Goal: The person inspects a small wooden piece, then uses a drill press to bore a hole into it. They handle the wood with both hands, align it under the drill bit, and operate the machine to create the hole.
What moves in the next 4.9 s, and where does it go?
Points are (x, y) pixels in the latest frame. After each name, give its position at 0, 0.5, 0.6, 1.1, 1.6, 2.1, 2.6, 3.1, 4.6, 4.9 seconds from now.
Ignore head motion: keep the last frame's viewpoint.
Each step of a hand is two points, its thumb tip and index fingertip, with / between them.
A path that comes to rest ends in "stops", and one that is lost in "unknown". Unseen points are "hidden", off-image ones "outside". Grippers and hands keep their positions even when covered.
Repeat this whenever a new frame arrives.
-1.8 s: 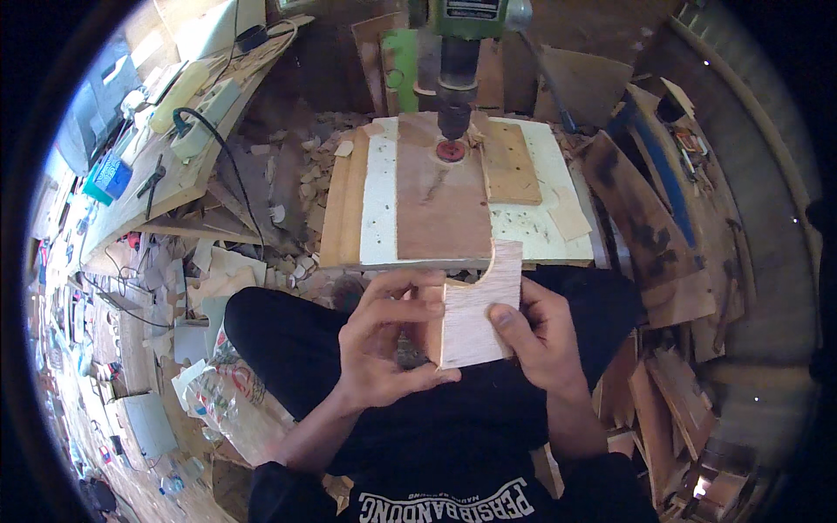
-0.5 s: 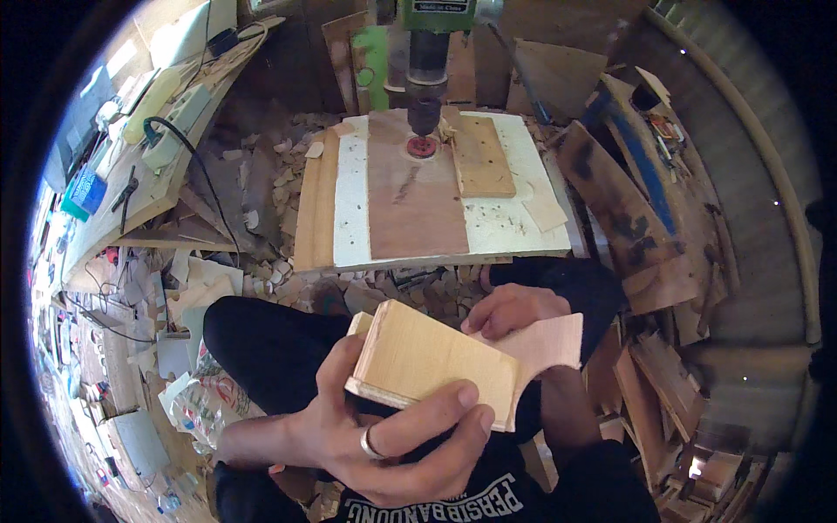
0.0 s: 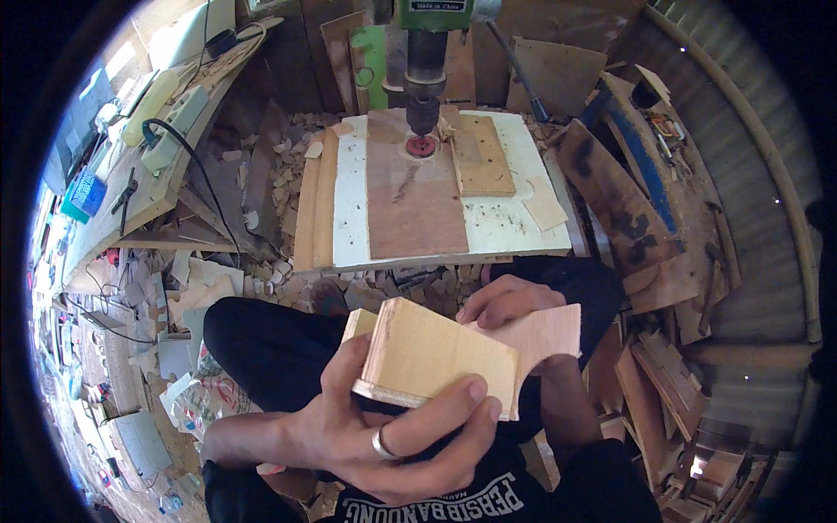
small plywood box-shaped holder: (432, 361) (423, 350) (417, 354) (410, 362) (403, 286) (378, 228) (387, 193) (407, 197) hidden hidden
pinkish plywood piece with curved notch: (539, 340) (517, 306) (514, 304) (506, 301) (485, 285) (560, 215) (548, 207) (529, 190) (480, 194) (486, 193)
pale plywood piece with curved notch: (543, 207) (543, 207) (543, 207) (543, 207) (543, 207) (543, 207) (543, 207) (502, 175) (426, 182) (430, 180)
left hand: (450, 426)/(470, 425) (443, 404)/(469, 391) (446, 405)/(459, 398) (442, 408)/(446, 403) (423, 384)/(439, 359) (376, 238)/(345, 186) (384, 195)/(351, 159) (427, 228)/(398, 180) (415, 216)/(414, 193) (417, 216)/(416, 185)
right hand: (528, 372)/(477, 325) (485, 321)/(451, 291) (481, 318)/(448, 290) (471, 314)/(439, 289) (460, 307)/(443, 287) (569, 215)/(568, 217) (559, 203)/(568, 204) (543, 189)/(545, 192) (498, 196)/(501, 196) (500, 197)/(501, 197)

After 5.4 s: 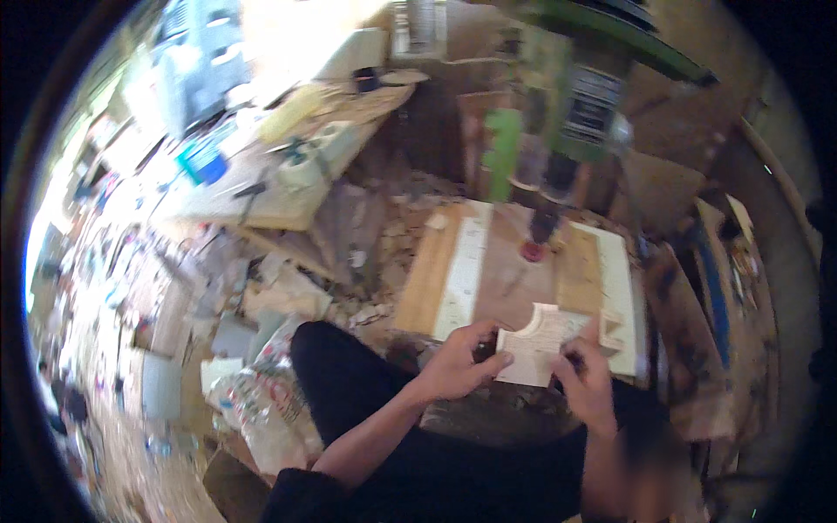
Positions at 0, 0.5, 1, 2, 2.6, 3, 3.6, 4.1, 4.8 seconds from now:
small plywood box-shaped holder: (602, 335) (602, 335) (602, 335) (754, 345) (757, 354) (761, 357) (577, 370) (507, 372) (203, 205)
pinkish plywood piece with curved notch: (534, 350) (251, 187) (240, 187) (238, 181) (240, 187) (244, 184) (414, 310) (499, 368) (594, 350)
pale plywood piece with curved notch: (526, 335) (257, 192) (245, 191) (243, 186) (245, 190) (248, 186) (244, 197) stops
left hand: (501, 350)/(504, 328) (238, 200)/(236, 187) (242, 193)/(231, 188) (241, 189)/(230, 184) (246, 190)/(230, 187) (251, 190)/(231, 181) (430, 345)/(425, 297) (503, 399)/(494, 339) (217, 212)/(186, 202)
right hand: (554, 356)/(558, 360) (614, 352)/(608, 358) (625, 350)/(623, 351) (752, 340)/(772, 342) (758, 345)/(774, 341) (763, 348)/(780, 344) (567, 396)/(599, 336) (508, 382)/(533, 333) (621, 337)/(617, 327)

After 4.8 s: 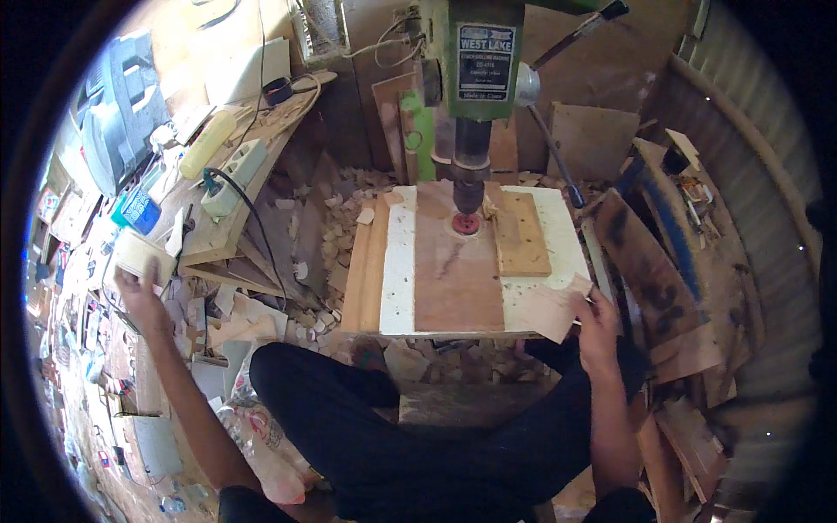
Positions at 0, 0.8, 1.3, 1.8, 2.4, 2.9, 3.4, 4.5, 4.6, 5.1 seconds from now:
small plywood box-shaped holder: (141, 258) (148, 227) stops
pinkish plywood piece with curved notch: (549, 311) (562, 321) (561, 322) (557, 330) (550, 326) (499, 346) hidden outside outside outside
worn brown open box: hidden hidden hidden hidden hidden hidden outside (281, 522) (283, 522) outside
left hand: (154, 261)/(126, 258) (138, 232)/(115, 234) (398, 205)/(387, 188) (369, 219)/(362, 206) (350, 225)/(344, 213) (443, 347)/(443, 322) (208, 450)/(196, 434) outside outside outside
right hand: (575, 293)/(569, 283) (583, 303)/(579, 294) (582, 308)/(577, 298) (580, 314)/(576, 306) (569, 311)/(565, 308) (518, 330)/(517, 329) (525, 313)/(518, 320) (530, 291)/(531, 301) (528, 293)/(531, 303) (525, 305)/(528, 310)

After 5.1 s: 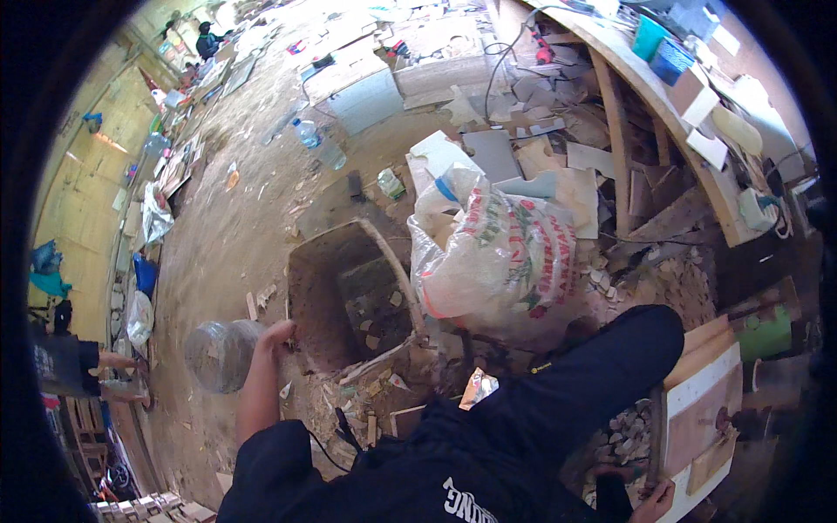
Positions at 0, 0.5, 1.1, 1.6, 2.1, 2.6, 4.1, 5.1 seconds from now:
pinkish plywood piece with curved notch: (318, 274) (335, 273) (345, 305) hidden hidden hidden hidden hidden
worn brown open box: (353, 301) (357, 302) (373, 297) (373, 297) (373, 297) (373, 297) hidden hidden
printed plastic bag of scraps: (494, 259) (494, 259) (494, 259) (503, 253) (563, 242) (603, 262) (591, 227) (600, 210)
left hand: (295, 330)/(299, 333) (337, 292)/(314, 280) (345, 309)/(325, 272) (547, 275)/(550, 250) (627, 231)/(632, 203) (666, 301)/(674, 271) (564, 127)/(545, 121) (593, 234)/(585, 233)
right hand: (666, 481)/(658, 483) (663, 485)/(655, 485) (660, 488)/(652, 486) (659, 488)/(651, 487) (655, 483)/(649, 482) (696, 413)/(698, 406) (671, 285)/(668, 290) outside

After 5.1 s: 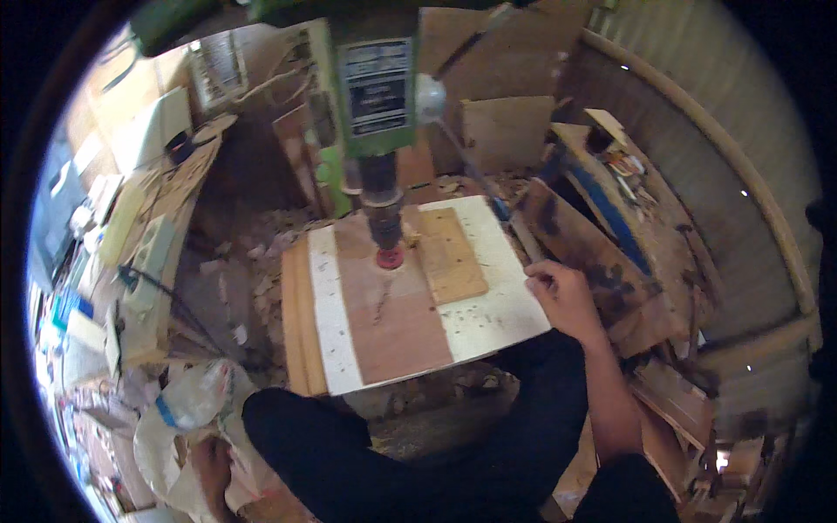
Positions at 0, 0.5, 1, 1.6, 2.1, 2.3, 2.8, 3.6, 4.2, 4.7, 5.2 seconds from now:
wooden-handled hammer: hidden (694, 301) (710, 303) (534, 292) (529, 280) (482, 313) (531, 278) (534, 263) (532, 267) (524, 275) (525, 273)
left hand: (217, 438)/(219, 441) (327, 307)/(313, 289) (346, 300)/(315, 284) (352, 298)/(318, 282) (352, 297)/(318, 281) (353, 298)/(318, 282) (352, 295)/(318, 280) (331, 360)/(301, 351) (345, 362)/(307, 351) (368, 372)/(300, 348) (487, 303)/(473, 272)
right hand: (534, 281)/(536, 269) (687, 312)/(702, 313) (681, 319)/(688, 312) (553, 348)/(559, 328) (523, 345)/(529, 328) (512, 356)/(520, 342) (525, 340)/(537, 328) (536, 306)/(541, 300) (533, 317)/(543, 308) stops

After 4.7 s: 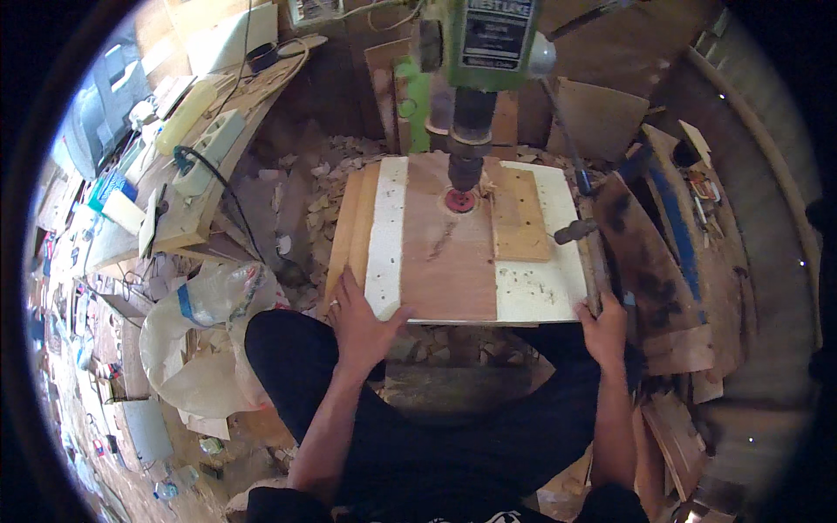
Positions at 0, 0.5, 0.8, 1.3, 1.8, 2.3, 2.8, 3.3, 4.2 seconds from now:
wooden-handled hammer: (585, 259) (586, 257) (592, 253) (554, 177) (533, 167) (539, 153) (546, 137) (533, 163) (418, 184)
left hand: (406, 309)/(344, 267) (543, 273)/(538, 238) (555, 257)/(550, 225) (549, 250)/(541, 218) (550, 250)/(543, 218) (548, 253)/(541, 221) (549, 253)/(543, 218) (550, 251)/(543, 218) (553, 246)/(548, 225)
right hand: (581, 307)/(591, 296) (579, 306)/(588, 297) (590, 293)/(595, 288) (573, 208)/(582, 203) (555, 187)/(566, 178) (548, 178)/(557, 180) (550, 178)/(557, 178) (548, 185)/(557, 185) (463, 238)/(470, 214)

